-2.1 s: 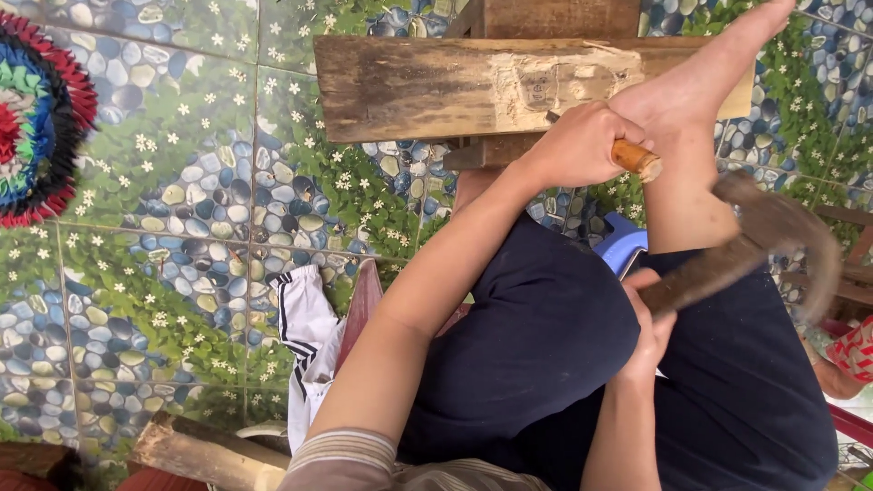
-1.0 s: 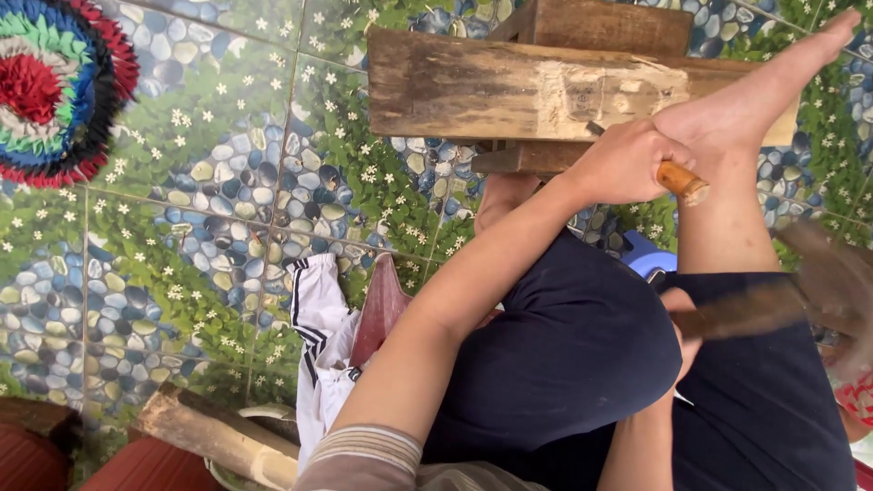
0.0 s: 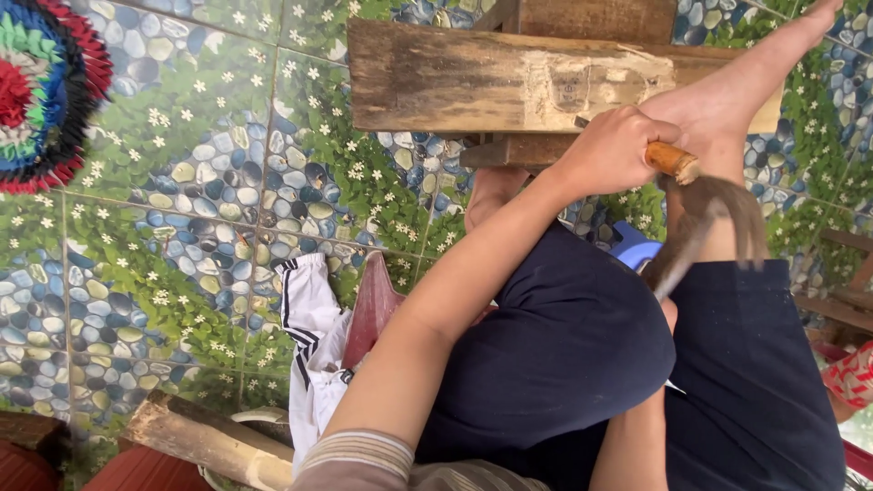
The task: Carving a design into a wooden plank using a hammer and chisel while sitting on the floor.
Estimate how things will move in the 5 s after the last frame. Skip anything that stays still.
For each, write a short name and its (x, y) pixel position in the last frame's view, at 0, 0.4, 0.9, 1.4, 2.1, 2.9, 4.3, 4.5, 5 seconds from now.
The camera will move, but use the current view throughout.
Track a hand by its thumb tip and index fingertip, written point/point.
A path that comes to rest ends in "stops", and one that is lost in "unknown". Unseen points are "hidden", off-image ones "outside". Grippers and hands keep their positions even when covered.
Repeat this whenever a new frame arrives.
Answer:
claw hammer with wooden handle: (686, 243) (751, 272) (798, 330) (751, 282) (773, 308) (782, 334) (709, 260) (801, 353) (719, 262)
chisel with orange wooden handle: (641, 149) (635, 151) (628, 148) (622, 161) (615, 172) (627, 152) stops
left hand: (665, 159)/(647, 166) (640, 159)/(648, 174) (640, 155)/(651, 174) (633, 174)/(632, 182) (631, 179)/(627, 190) (636, 162)/(634, 175) (647, 154)/(632, 171) (652, 153)/(632, 170) (640, 160)/(648, 173)
right hand: (658, 301)/(663, 307) (660, 297)/(667, 302) (676, 316)/(679, 333) (655, 298)/(659, 320) (672, 312)/(674, 338) (679, 316)/(677, 331) (661, 315)/(662, 335) (705, 325)/(695, 342) (657, 286)/(668, 300)

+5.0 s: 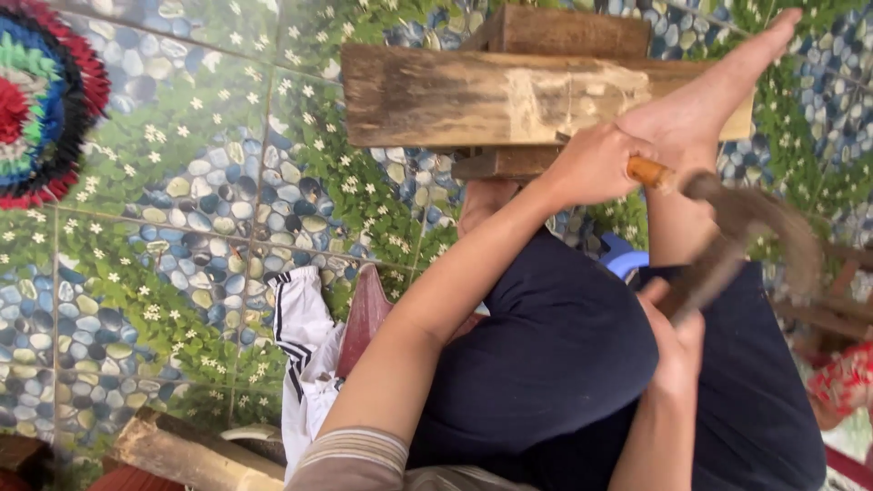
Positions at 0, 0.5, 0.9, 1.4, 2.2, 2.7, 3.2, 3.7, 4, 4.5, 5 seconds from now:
claw hammer with wooden handle: (711, 269) (803, 372) (836, 468) outside outside outside outside outside outside (862, 374) (796, 320)
chisel with orange wooden handle: (618, 160) (610, 162) (599, 209) (499, 166) (499, 135) (535, 95) (528, 86) (537, 101) (513, 71) (563, 33) (557, 101)
left hand: (632, 171)/(641, 184) (628, 168)/(639, 185) (606, 231)/(604, 227) (510, 176)/(551, 129) (536, 153)/(532, 141) (571, 156)/(573, 58) (547, 152)/(550, 75) (558, 161)/(584, 76) (536, 108)/(547, 74) (615, 10)/(564, 37) (578, 67)/(554, 111)
right hand: (652, 292)/(663, 306) (745, 357)/(729, 374) outside/(866, 458) outside outside/(867, 488) outside/(862, 478) outside outside outside (794, 374)/(775, 386) (773, 326)/(744, 334)

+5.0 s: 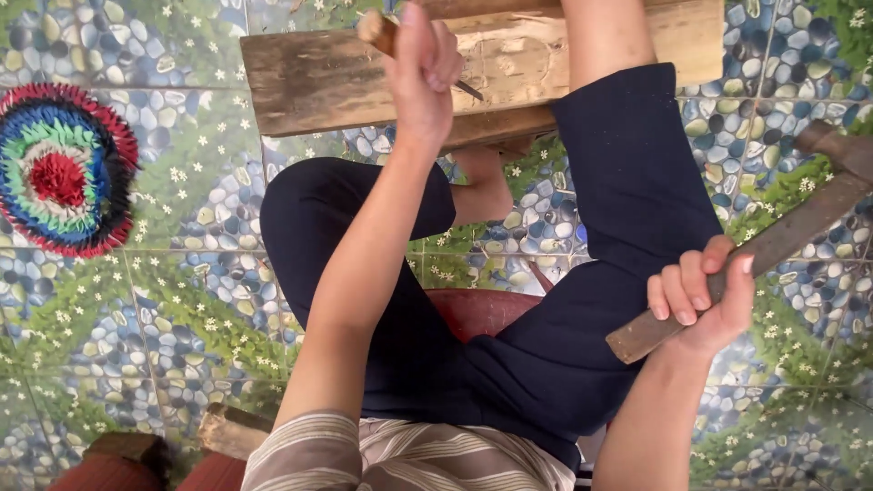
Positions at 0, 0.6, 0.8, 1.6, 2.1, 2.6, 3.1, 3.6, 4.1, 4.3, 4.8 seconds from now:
claw hammer with wooden handle: (771, 245) (761, 234) (758, 233) (701, 246) (684, 273) (692, 305) (607, 241) (641, 244) (655, 257) (648, 246) (681, 279)
chisel with orange wooden handle: (416, 57) (470, 49) (546, 109) (561, 136) (563, 124) (555, 117) (553, 114) (553, 112) (484, 79) (430, 59) (531, 94)
left hand: (417, 16)/(423, 68) (511, 27)/outside (596, 104)/(586, 131) (583, 155)/(579, 156) (578, 137)/(569, 145) (574, 128)/(567, 142) (578, 121)/(566, 137) (579, 118)/(575, 132) (513, 64)/(507, 103) (454, 16)/(441, 62) (569, 95)/(587, 74)
right hand: (745, 256)/(710, 272) (726, 244)/(699, 258) (722, 246)/(696, 262) (633, 274)/(622, 292) (601, 295)/(601, 314) (620, 294)/(615, 316) (542, 256)/(554, 284) (567, 259)/(574, 288) (580, 269)/(576, 292) (573, 263)/(570, 287) (595, 291)/(590, 314)

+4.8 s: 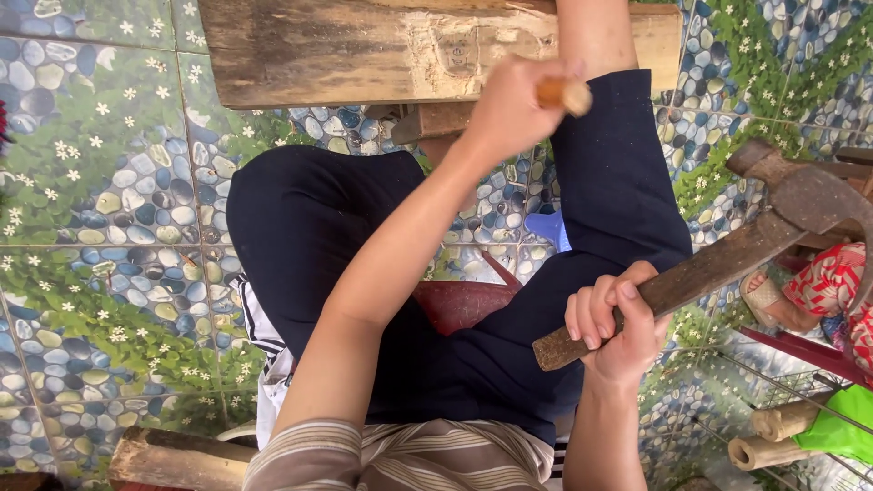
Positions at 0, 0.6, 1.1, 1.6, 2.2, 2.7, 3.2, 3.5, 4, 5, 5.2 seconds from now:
claw hammer with wooden handle: (703, 273) (699, 292) (726, 308) (732, 316) (753, 339) (642, 222) (698, 262) (745, 307) (627, 207) (630, 215) (682, 240)
chisel with orange wooden handle: (532, 90) (547, 121) (537, 111) (544, 104) (549, 99) (547, 97) (548, 103) (543, 98) (548, 102) (546, 97) (543, 94)
left hand: (570, 94)/(588, 76) (586, 110)/(562, 133) (575, 103)/(557, 124) (564, 105)/(551, 119) (570, 100)/(583, 99) (563, 101)/(563, 115) (562, 110)/(567, 124) (563, 101)/(559, 114) (566, 105)/(564, 119) (565, 101)/(576, 113) (568, 96)/(552, 112)
right hand: (619, 285)/(614, 307) (616, 292)/(606, 311) (629, 305)/(624, 330) (639, 311)/(635, 332) (683, 310)/(675, 322) (579, 257)/(589, 263) (606, 258)/(610, 285) (667, 287)/(669, 312) (564, 250)/(571, 257) (571, 242)/(579, 269) (591, 252)/(597, 268)

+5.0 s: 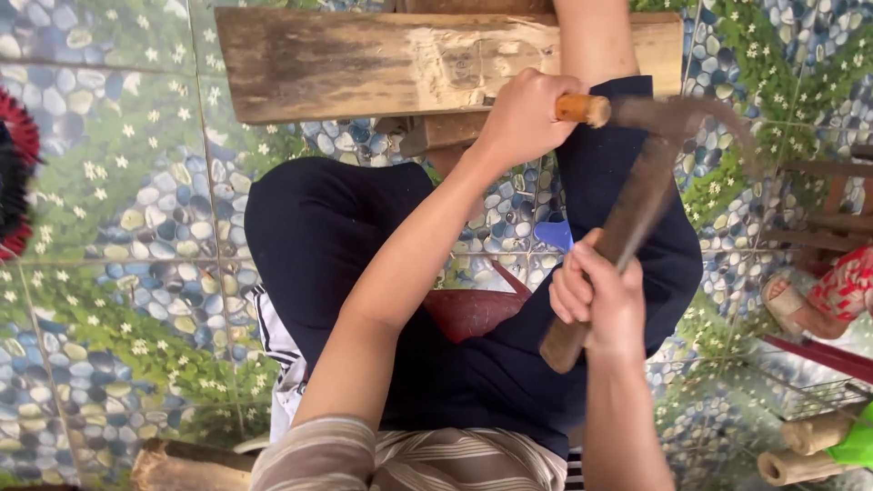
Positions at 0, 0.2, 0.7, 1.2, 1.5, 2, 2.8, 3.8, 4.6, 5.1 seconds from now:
claw hammer with wooden handle: (630, 218) (682, 241) (654, 229) (767, 244) (769, 240) (771, 249) (779, 245) (779, 256) (769, 256) (771, 247)
chisel with orange wooden handle: (546, 106) (542, 103) (542, 106) (543, 168) (531, 152) (530, 157) (443, 76) (434, 121) (478, 66) (577, 110)
left hand: (564, 110)/(575, 121) (567, 105)/(551, 121) (568, 107)/(546, 122) (553, 184)/(557, 186) (572, 167)/(552, 172) (573, 153)/(537, 174) (474, 85)/(469, 79) (450, 112)/(472, 87) (504, 39)/(484, 81) (629, 93)/(603, 120)
right hand: (573, 246)/(582, 273) (592, 255)/(599, 270) (593, 246)/(596, 254) (735, 240)/(709, 258) (736, 242)/(706, 253) (733, 246)/(699, 260) (752, 240)/(722, 257) (754, 254)/(726, 269) (759, 251)/(730, 261) (759, 243)/(729, 255)

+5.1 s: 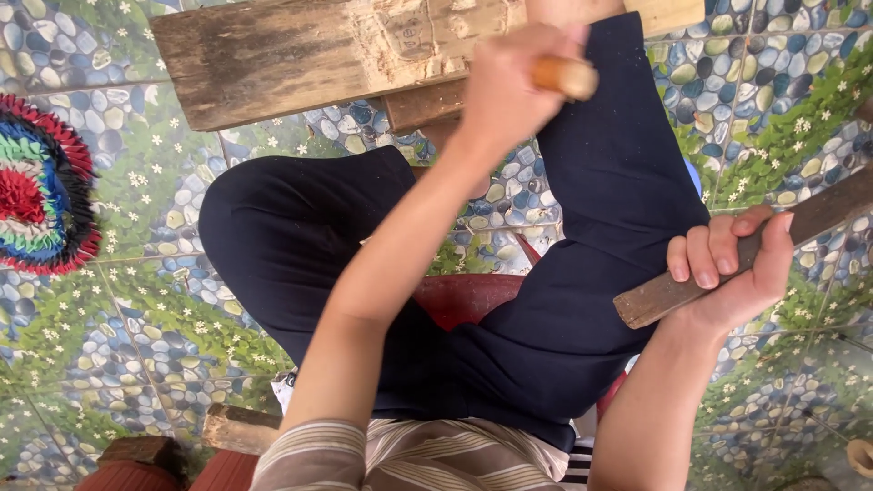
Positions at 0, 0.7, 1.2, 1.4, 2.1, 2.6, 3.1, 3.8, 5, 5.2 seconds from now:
claw hammer with wooden handle: (798, 225) (798, 223) (795, 225) (790, 230) (665, 224) (719, 295) (651, 229) (727, 294) (611, 197) (618, 188)
chisel with orange wooden handle: (525, 71) (547, 96) (547, 92) (548, 87) (533, 76) (534, 80) (524, 80) (528, 78) (526, 67) (530, 66)
left hand: (584, 41)/(563, 78) (600, 72)/(565, 96) (599, 64)/(567, 90) (599, 56)/(564, 88) (577, 38)/(551, 79) (578, 46)/(550, 87) (574, 47)/(541, 91) (575, 44)/(546, 86) (573, 34)/(549, 71) (573, 36)/(551, 73)
right hand: (782, 220)/(740, 236) (771, 220)/(728, 239) (760, 223)/(722, 241) (750, 226)/(711, 248) (568, 253)/(580, 302) (606, 294)/(612, 316) (574, 260)/(585, 275) (620, 282)/(623, 302) (543, 234)/(566, 265) (547, 226)/(569, 256)

